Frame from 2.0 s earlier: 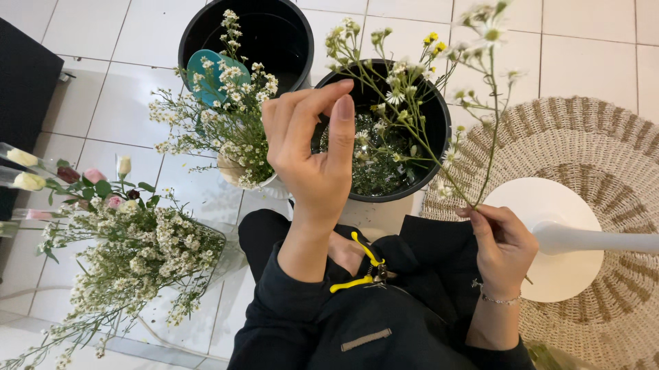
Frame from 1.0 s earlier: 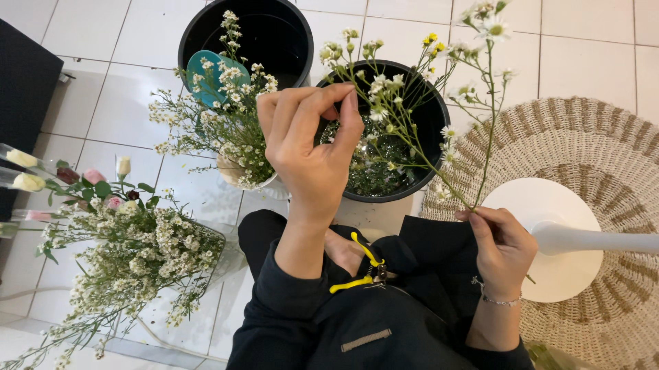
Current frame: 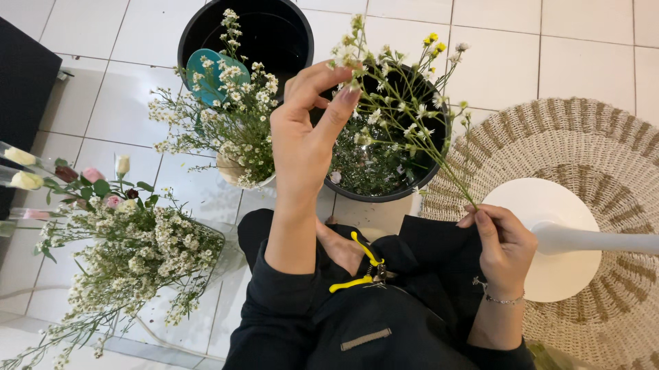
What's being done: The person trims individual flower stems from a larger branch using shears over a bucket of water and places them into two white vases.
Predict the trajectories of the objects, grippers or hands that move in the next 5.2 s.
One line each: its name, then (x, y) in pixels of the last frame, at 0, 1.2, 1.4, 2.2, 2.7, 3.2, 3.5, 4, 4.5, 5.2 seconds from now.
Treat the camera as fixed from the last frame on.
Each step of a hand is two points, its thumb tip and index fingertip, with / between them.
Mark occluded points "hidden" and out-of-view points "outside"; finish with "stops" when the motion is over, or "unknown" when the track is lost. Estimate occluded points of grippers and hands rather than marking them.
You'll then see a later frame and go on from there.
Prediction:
branching white daisy stem: (412, 121) (405, 134) (403, 134) (426, 123) (412, 128) (418, 131) (412, 133) (405, 135) stops
left hand: (353, 94)/(352, 77) (348, 106)/(356, 90) (351, 102)/(352, 90) (341, 90)/(331, 61) (324, 113)/(327, 109) (313, 123)/(312, 151) (334, 137)/(332, 130) (333, 131)/(327, 132) (336, 129)/(328, 125) (320, 112)/(321, 113)
right hand: (481, 213)/(474, 209) (480, 216)/(473, 213) (480, 215)/(471, 213) (489, 215)/(479, 213) (489, 214)/(483, 213) (495, 215)/(491, 213) stops

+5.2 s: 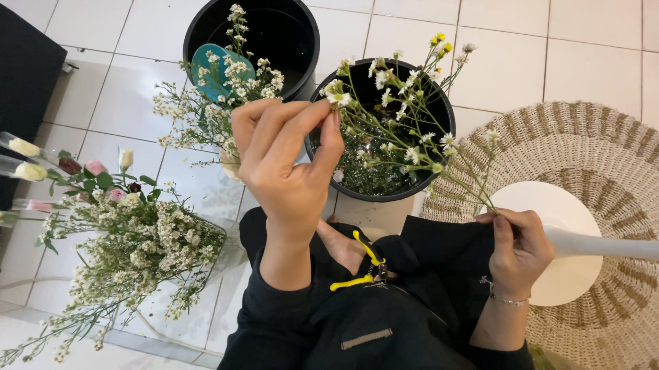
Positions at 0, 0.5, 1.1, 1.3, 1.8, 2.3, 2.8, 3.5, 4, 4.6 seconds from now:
yellow-handled shears: (368, 267) (368, 267) (368, 267) (368, 267) (368, 267) (368, 267) (368, 267) (368, 267) (370, 273) (337, 225)
branching white daisy stem: (412, 136) (406, 137) (401, 136) (399, 136) (469, 112) (477, 122) (494, 128) (482, 137) (498, 129) (518, 206)
left hand: (331, 107)/(331, 108) (327, 100)/(329, 97) (322, 97)/(323, 96) (320, 94)/(320, 94) (252, 85)/(248, 78) (372, 114)/(369, 111) (377, 109)/(377, 110) (395, 243)/(398, 218) (373, 272)/(385, 251) (358, 242)/(363, 228)
right hand: (503, 215)/(497, 215) (498, 215)/(494, 212) (492, 215)/(485, 213) (490, 215)/(483, 213) (524, 216)/(516, 215) (525, 218)/(515, 217) (524, 218)/(509, 222) (521, 219)/(505, 223) (537, 219)/(524, 221) (615, 226)/(625, 216)

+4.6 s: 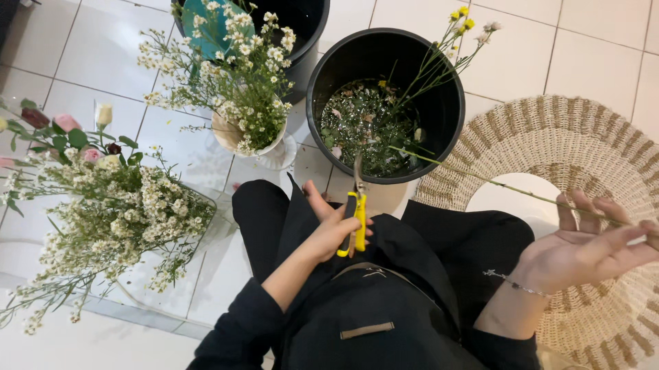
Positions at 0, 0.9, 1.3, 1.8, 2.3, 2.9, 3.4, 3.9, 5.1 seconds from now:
yellow-handled shears: (356, 206) (368, 174) (385, 187) (387, 187) (389, 186) (386, 188) (355, 268) (364, 260) (364, 260)
branching white daisy stem: (541, 198) (538, 200) (536, 201) (535, 201) (536, 201) (534, 202) (521, 199) (467, 134) (92, 152)
left hand: (360, 222)/(365, 208) (371, 186)/(361, 204) (386, 193)/(392, 190) (390, 196)/(395, 191) (389, 200)/(400, 192) (387, 200)/(399, 195) (371, 279)/(356, 271) (397, 218)/(388, 216) (145, 152)/(159, 159)
right hand: (646, 227)/(655, 217) (623, 228)/(622, 222) (619, 226)/(616, 223) (615, 225)/(614, 222) (614, 224)/(616, 221) (602, 222)/(607, 215) (607, 221)/(605, 212) (430, 161)/(427, 162) (373, 192)/(371, 181)

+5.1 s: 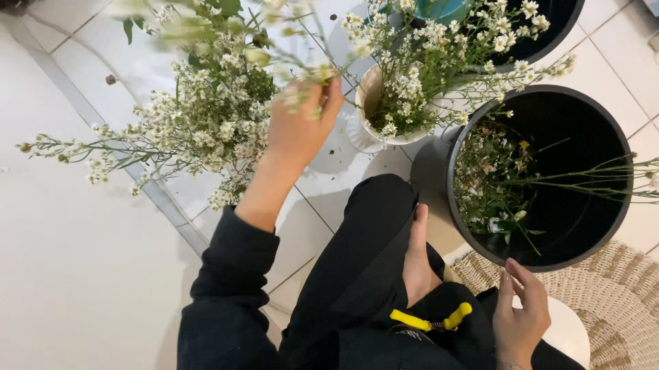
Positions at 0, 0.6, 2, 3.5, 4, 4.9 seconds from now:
leafy white daisy stem: hidden hidden (215, 215) (595, 243) (533, 220) (615, 222)
left hand: (335, 84)/(332, 96) (358, 112)/(362, 109) (223, 209)/(217, 206) (553, 229)/(561, 252) (571, 235)/(581, 249) (584, 290)/(591, 266)
right hand: (507, 276)/(513, 263) (491, 263)/(491, 254) (468, 273)/(466, 262) (548, 256)/(567, 242) (532, 244)/(538, 230) (544, 269)/(559, 267)

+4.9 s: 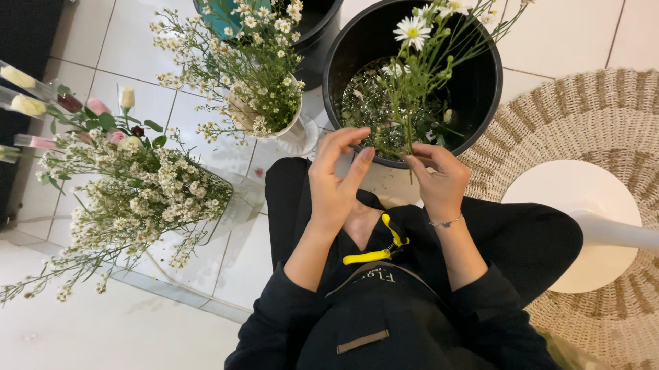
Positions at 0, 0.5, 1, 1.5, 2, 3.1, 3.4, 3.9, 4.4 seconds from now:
yellow-handled shears: (382, 247) (382, 247) (382, 247) (382, 247) (386, 235) (353, 258) (378, 179) (398, 165) (393, 160)
leafy white daisy stem: (420, 82) (439, 86) (462, 72) (468, 73) (467, 70) (471, 76) (461, 68) (452, 68) (454, 66)
left hand: (372, 150)/(368, 130) (376, 149)/(372, 144) (389, 206)/(388, 193) (378, 268)/(400, 225) (385, 258)/(409, 233) (346, 272)/(352, 269) (377, 214)/(370, 163) (394, 197)/(400, 159) (397, 185)/(402, 179)
right hand: (409, 152)/(415, 143) (406, 154)/(412, 147) (415, 146)/(423, 143) (418, 139)/(428, 137) (418, 138)/(427, 134) (430, 134)/(439, 130) (423, 128)/(432, 124) (422, 128)/(429, 126) (427, 123)/(432, 119)

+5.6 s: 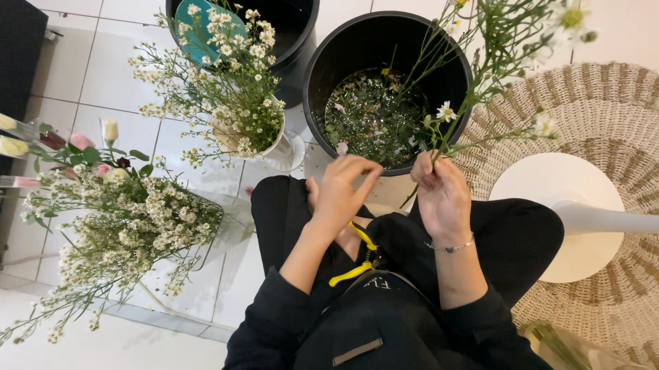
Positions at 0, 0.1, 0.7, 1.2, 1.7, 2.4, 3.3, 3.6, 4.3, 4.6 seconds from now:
yellow-handled shears: (364, 259) (364, 259) (364, 259) (364, 259) (364, 259) (364, 259) (361, 253) (339, 264) (372, 175) (375, 174)
leafy white daisy stem: (484, 77) (472, 81) (443, 94) (437, 91) (435, 94) (449, 82) (536, 150) (548, 158) (534, 165) (532, 166)
left hand: (379, 172)/(382, 170) (378, 152)/(381, 147) (418, 122)/(415, 107) (413, 113)/(412, 105) (412, 120)/(421, 115) (372, 92)/(365, 95) (357, 280)/(371, 233) (341, 295)/(342, 252) (380, 200)/(396, 179) (382, 197)/(397, 179)
right hand: (437, 162)/(428, 177) (434, 165)/(426, 181) (424, 176)/(431, 192) (418, 176)/(424, 193) (419, 175)/(418, 189) (437, 161)/(422, 170) (536, 148)/(548, 145) (543, 157)/(552, 155) (515, 159)/(521, 161) (514, 161)/(519, 162)

